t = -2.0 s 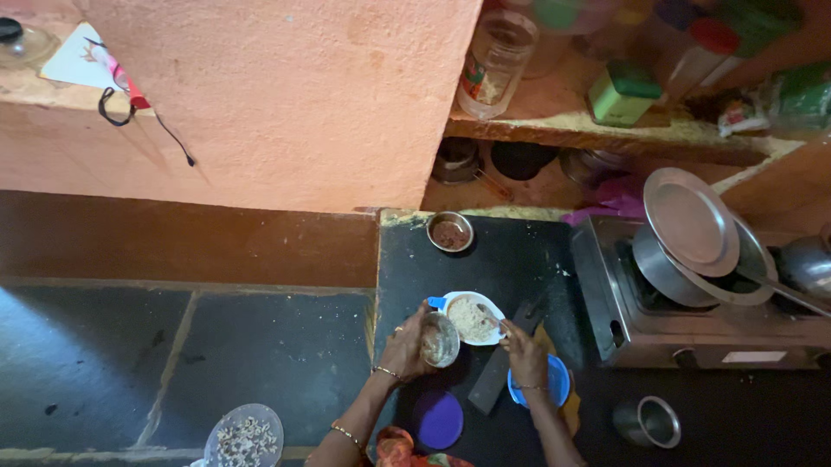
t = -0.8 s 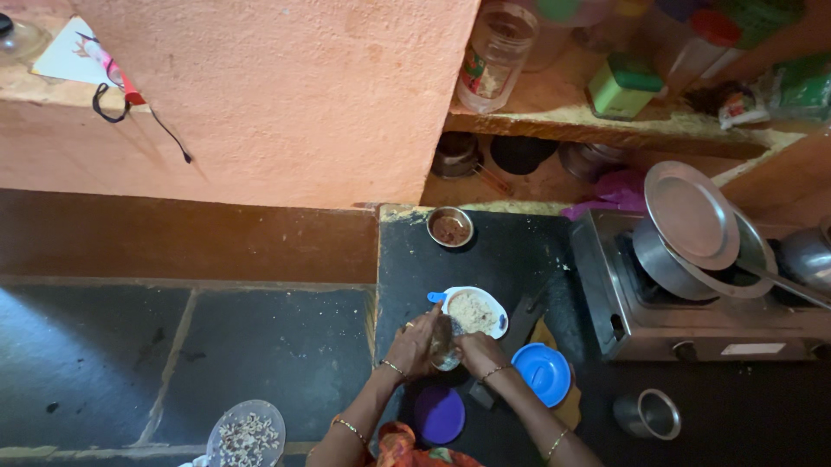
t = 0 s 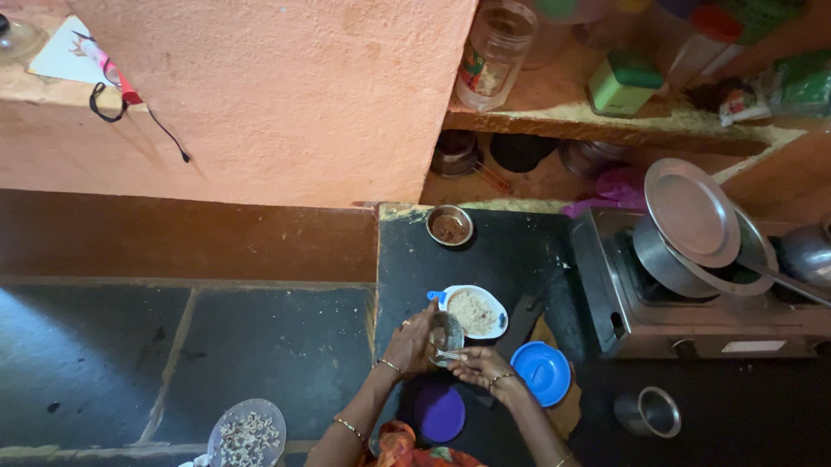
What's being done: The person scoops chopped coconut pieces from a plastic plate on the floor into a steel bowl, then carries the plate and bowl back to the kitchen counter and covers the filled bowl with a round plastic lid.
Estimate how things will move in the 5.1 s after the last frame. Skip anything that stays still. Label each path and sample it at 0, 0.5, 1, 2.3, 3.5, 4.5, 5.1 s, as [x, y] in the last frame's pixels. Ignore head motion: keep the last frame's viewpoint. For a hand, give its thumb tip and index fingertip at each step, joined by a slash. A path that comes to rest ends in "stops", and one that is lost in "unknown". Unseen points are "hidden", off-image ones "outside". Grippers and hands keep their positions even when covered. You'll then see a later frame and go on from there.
small steel spoon: [449, 354] [465, 343] [496, 319] [447, 335] [442, 357] [488, 326] [480, 314]
right hand: [465, 357]/[454, 354] [484, 350]/[474, 344] [508, 322]/[503, 311] [464, 348]/[453, 335] [453, 361]/[445, 357] [499, 332]/[498, 321] [501, 328]/[493, 316]

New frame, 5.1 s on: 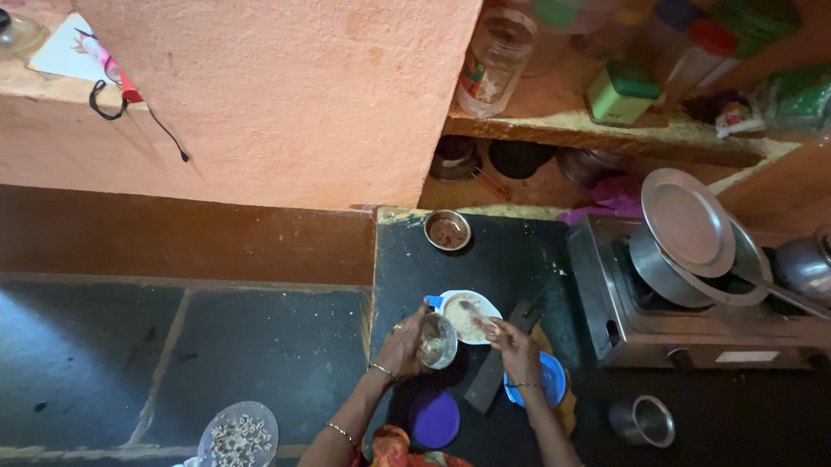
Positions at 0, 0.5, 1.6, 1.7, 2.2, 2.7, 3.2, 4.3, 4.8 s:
small steel grinder jar: [436, 342] [436, 343] [441, 342] [441, 342] [437, 340] [426, 337] [416, 335] [425, 353] [426, 349]
small steel spoon: [478, 317] [438, 330] [440, 359] [439, 356] [450, 347] [493, 322] [483, 322] [443, 358] [439, 351]
left hand: [434, 372]/[424, 298] [435, 368]/[429, 303] [434, 367]/[431, 302] [434, 366]/[429, 304] [432, 369]/[424, 299] [431, 369]/[401, 298] [431, 360]/[385, 311] [424, 384]/[407, 319] [423, 381]/[406, 316]
right hand: [499, 331]/[491, 318] [454, 343]/[440, 327] [450, 361]/[442, 359] [451, 361]/[441, 356] [469, 360]/[460, 352] [506, 336]/[501, 317] [501, 338]/[497, 327] [460, 365]/[445, 358] [458, 369]/[440, 353]

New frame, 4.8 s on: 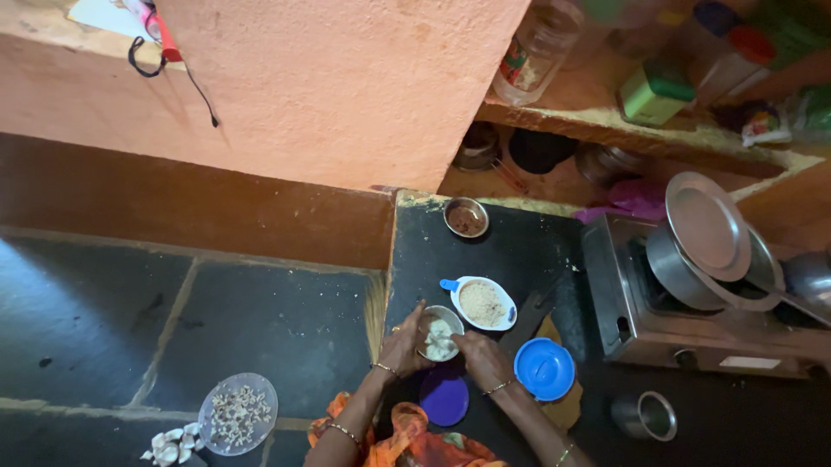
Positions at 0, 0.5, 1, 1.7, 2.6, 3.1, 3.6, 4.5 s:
small steel grinder jar: [439, 335] [433, 331] [443, 322] [451, 328] [446, 324] [449, 327] [452, 327] [456, 326]
small steel spoon: [452, 337] [453, 343] [482, 333] [486, 334] [481, 320] [462, 321] [465, 335] [460, 338]
left hand: [433, 366]/[421, 300] [414, 332]/[398, 324] [431, 312]/[425, 297] [438, 313]/[431, 311] [427, 316]/[421, 310] [431, 316]/[427, 314] [435, 317]/[429, 310] [447, 312]/[436, 309]
right hand: [470, 355]/[453, 339] [470, 351]/[456, 343] [514, 347]/[498, 332] [514, 347]/[499, 331] [503, 333]/[490, 315] [481, 327]/[469, 321] [476, 340]/[462, 335] [470, 340]/[459, 337]

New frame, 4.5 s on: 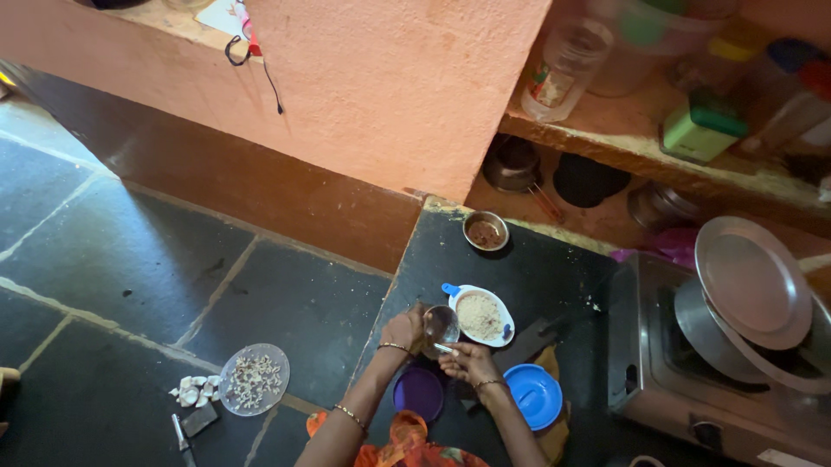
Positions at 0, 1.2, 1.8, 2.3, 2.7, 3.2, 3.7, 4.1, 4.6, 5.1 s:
small steel grinder jar: [436, 331] [428, 330] [430, 332] [432, 333] [430, 332] [429, 329] [414, 322] stops
small steel spoon: [444, 348] [495, 316] [444, 322] [436, 324] [436, 340] [431, 338] [458, 334] [504, 321] [490, 314] [422, 326]
left hand: [429, 314]/[422, 311] [407, 313]/[403, 315] [409, 315]/[404, 306] [411, 316]/[407, 306] [409, 317]/[404, 310] [415, 314]/[404, 309] [395, 312]/[391, 313] [395, 315]/[399, 324] [399, 321]/[392, 309] [396, 325]/[401, 312]
right hand: [453, 352]/[444, 347] [510, 338]/[504, 319] [460, 338]/[449, 324] [445, 332]/[446, 332] [443, 341]/[434, 339] [443, 341]/[433, 336] [475, 345]/[467, 337] [518, 330]/[514, 315] [501, 324]/[495, 313] [435, 319]/[432, 316]

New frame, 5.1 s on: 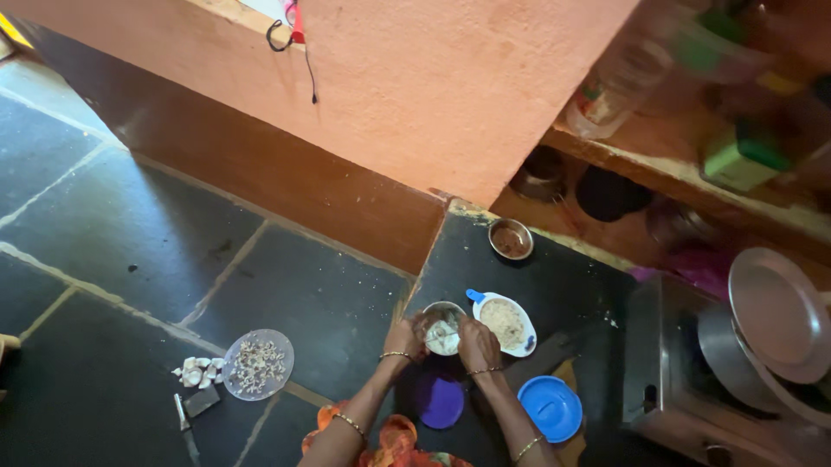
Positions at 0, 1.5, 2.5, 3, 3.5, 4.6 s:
small steel spoon: [452, 333] [438, 347] [455, 329] [457, 346] [464, 341] [439, 333]
right hand: [466, 327]/[462, 324] [462, 360]/[440, 344] [469, 340]/[463, 331] [475, 350]/[466, 343] [469, 344]/[471, 334] [453, 346]/[445, 331]

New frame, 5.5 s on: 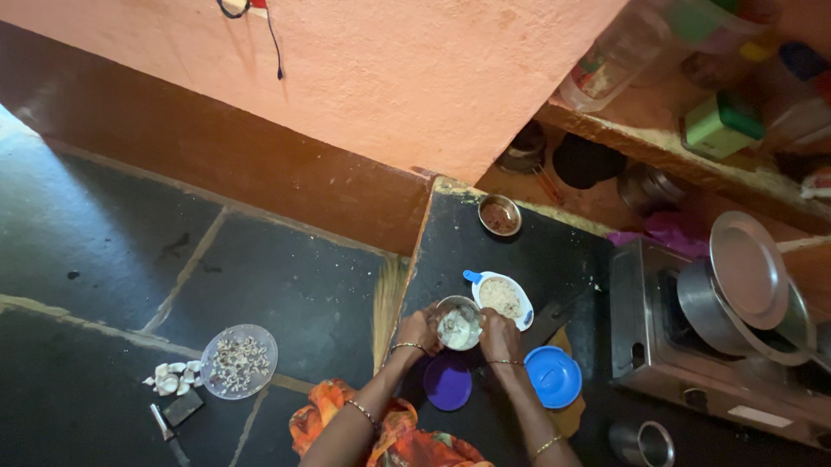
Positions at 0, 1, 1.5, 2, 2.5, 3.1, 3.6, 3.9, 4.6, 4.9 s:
small steel grinder jar: [457, 323] [455, 322] [455, 324] [455, 323] [455, 321] [453, 323] [456, 321] [462, 328] [475, 343] [474, 343]
small steel spoon: [473, 318] [452, 310] [464, 324] [462, 332] [447, 330] [489, 324] [525, 308] [516, 321] [485, 344] [481, 354]
left hand: [435, 319]/[438, 305] [434, 316]/[438, 302] [434, 319]/[440, 307] [433, 316]/[438, 305] [432, 316]/[435, 303] [434, 318]/[437, 310] [436, 315]/[441, 306] [441, 326]/[441, 315] [459, 345]/[456, 319] [455, 343]/[454, 317]
right hand: [483, 321]/[481, 313] [470, 326]/[447, 312] [475, 324]/[479, 327] [467, 326]/[462, 324] [464, 327]/[455, 323] [508, 339]/[499, 330] [543, 324]/[539, 310] [534, 332]/[525, 321] [492, 346]/[482, 333] [496, 363]/[479, 356]

